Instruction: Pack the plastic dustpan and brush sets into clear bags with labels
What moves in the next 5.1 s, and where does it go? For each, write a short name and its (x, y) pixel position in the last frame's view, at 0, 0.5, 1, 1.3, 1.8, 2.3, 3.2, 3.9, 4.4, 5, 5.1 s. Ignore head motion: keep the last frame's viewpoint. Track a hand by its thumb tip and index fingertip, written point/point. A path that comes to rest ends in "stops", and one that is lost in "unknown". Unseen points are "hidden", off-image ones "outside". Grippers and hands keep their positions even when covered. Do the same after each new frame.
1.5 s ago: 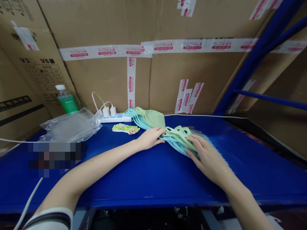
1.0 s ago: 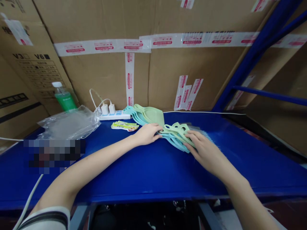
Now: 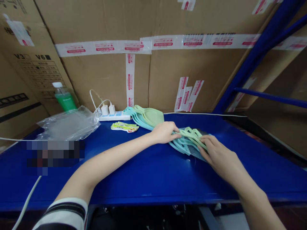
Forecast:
stack of green and blue brushes: (191, 142) (195, 142) (187, 141) (182, 141) (179, 139) (182, 137) (177, 138) (180, 139) (187, 142) (193, 142) (193, 142)
left hand: (179, 137)/(177, 137) (177, 147)/(179, 142) (158, 134)/(165, 136) (153, 140)/(164, 137) (154, 137)/(160, 137) (160, 139)/(163, 136) (125, 159)/(128, 156) (120, 158)/(123, 158) stops
right hand: (198, 144)/(197, 144) (200, 140)/(200, 143) (191, 139)/(191, 144) (180, 143)/(184, 145) (174, 145)/(179, 141) (180, 145)/(183, 142) (175, 140)/(177, 130) (177, 133)/(174, 129) (170, 130)/(167, 132) (161, 130)/(163, 134) (161, 128)/(162, 132)

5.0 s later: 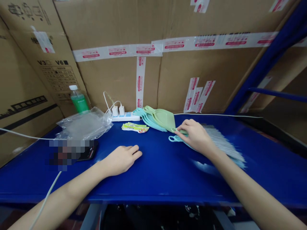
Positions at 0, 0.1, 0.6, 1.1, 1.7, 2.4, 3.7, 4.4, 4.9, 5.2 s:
stack of green and blue brushes: (209, 142) (209, 142) (211, 144) (214, 145) (216, 145) (220, 147) (211, 141) stops
right hand: (174, 129)/(175, 133) (174, 128)/(174, 132) (171, 129)/(178, 134) (177, 128)/(178, 131) (181, 131)/(182, 135) (190, 134)/(194, 139) (180, 133)/(178, 132) (183, 132)/(184, 130) (182, 131)/(186, 127) (179, 133)/(180, 126)

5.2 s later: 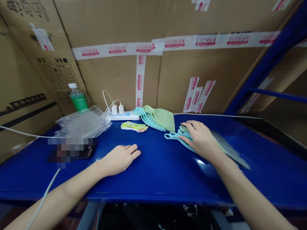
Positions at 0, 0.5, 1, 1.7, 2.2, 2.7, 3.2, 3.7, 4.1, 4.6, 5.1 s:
left hand: (131, 157)/(137, 156) (131, 157)/(137, 155) (132, 156)/(137, 156) (141, 160)/(131, 162) (139, 158)/(132, 162) (139, 158)/(132, 162) (140, 157)/(133, 160) (141, 158)/(132, 161) (142, 160)/(129, 164) (134, 154)/(139, 154) (137, 154)/(136, 155)
right hand: (178, 133)/(179, 125) (170, 139)/(163, 140) (164, 143)/(163, 147) (152, 149)/(157, 151) (159, 149)/(152, 151) (153, 152)/(157, 154) (152, 152)/(159, 155) (155, 149)/(158, 152) (160, 149)/(156, 152) (164, 152)/(165, 159) (160, 150)/(160, 154)

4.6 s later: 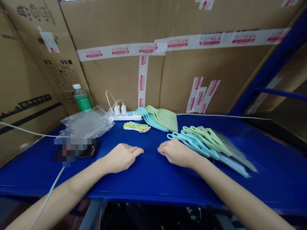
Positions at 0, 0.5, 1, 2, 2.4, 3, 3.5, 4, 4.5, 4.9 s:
green hand brush: (215, 141) (215, 141) (215, 141) (215, 141) (215, 141) (215, 141) (215, 138) (211, 135) (186, 133) (164, 142)
green plastic dustpan: (166, 118) (166, 118) (166, 118) (166, 118) (166, 118) (166, 118) (168, 119) (155, 125) (148, 151) (153, 161)
left hand: (136, 154)/(142, 154) (139, 154)/(139, 155) (142, 157)/(131, 161) (134, 151)/(136, 153) (135, 149)/(136, 150) (160, 127)/(166, 125) (164, 124)/(164, 126) (148, 135)/(150, 138) (146, 166)/(147, 167) (151, 176)/(157, 175)
right hand: (166, 153)/(167, 159) (162, 151)/(162, 154) (158, 150)/(163, 155) (162, 147)/(159, 148) (166, 143)/(162, 144) (190, 132)/(187, 126) (196, 130)/(189, 127) (186, 129)/(181, 127) (161, 138)/(155, 133) (142, 149)/(137, 142)

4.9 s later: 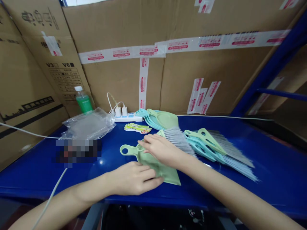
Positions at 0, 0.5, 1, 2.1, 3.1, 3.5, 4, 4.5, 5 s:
green hand brush: (166, 143) (156, 148) (153, 150) (156, 159) (155, 166) (156, 162) (156, 164) (154, 163) (156, 159)
green plastic dustpan: (154, 163) (154, 162) (153, 162) (158, 164) (158, 169) (159, 167) (159, 169) (157, 168) (159, 163)
left hand: (152, 177)/(159, 176) (127, 141)/(125, 147) (131, 143)/(128, 151) (138, 148)/(139, 152) (139, 152)/(142, 152) (138, 152)/(141, 153) (138, 154)/(142, 155) (138, 152)/(142, 153) (138, 150)/(142, 152)
right hand: (143, 151)/(138, 144) (132, 151)/(131, 147) (130, 151)/(128, 146) (141, 164)/(136, 144) (148, 151)/(143, 139) (170, 139)/(168, 143) (173, 137)/(167, 139) (160, 142)/(158, 137) (141, 182)/(136, 147)

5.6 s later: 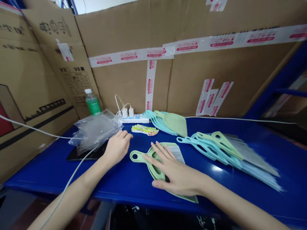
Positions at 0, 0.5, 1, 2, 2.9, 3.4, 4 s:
green hand brush: (163, 164) (163, 164) (163, 164) (168, 159) (170, 159) (174, 159) (173, 162)
green plastic dustpan: (166, 171) (166, 171) (166, 171) (173, 164) (175, 167) (179, 168) (178, 170)
clear plastic bag: (97, 127) (95, 130) (97, 131) (111, 141) (127, 145) (128, 146) (130, 145)
left hand: (129, 139)/(133, 139) (113, 133)/(117, 129) (111, 135)/(116, 136) (125, 157)/(130, 161) (137, 163)/(142, 166) (137, 164)/(140, 160) (142, 165)/(141, 153)
right hand: (150, 188)/(142, 156) (162, 193)/(149, 170) (160, 186)/(150, 162) (145, 156)/(146, 152) (147, 154)/(147, 150) (149, 148)/(149, 144) (149, 150)/(151, 147)

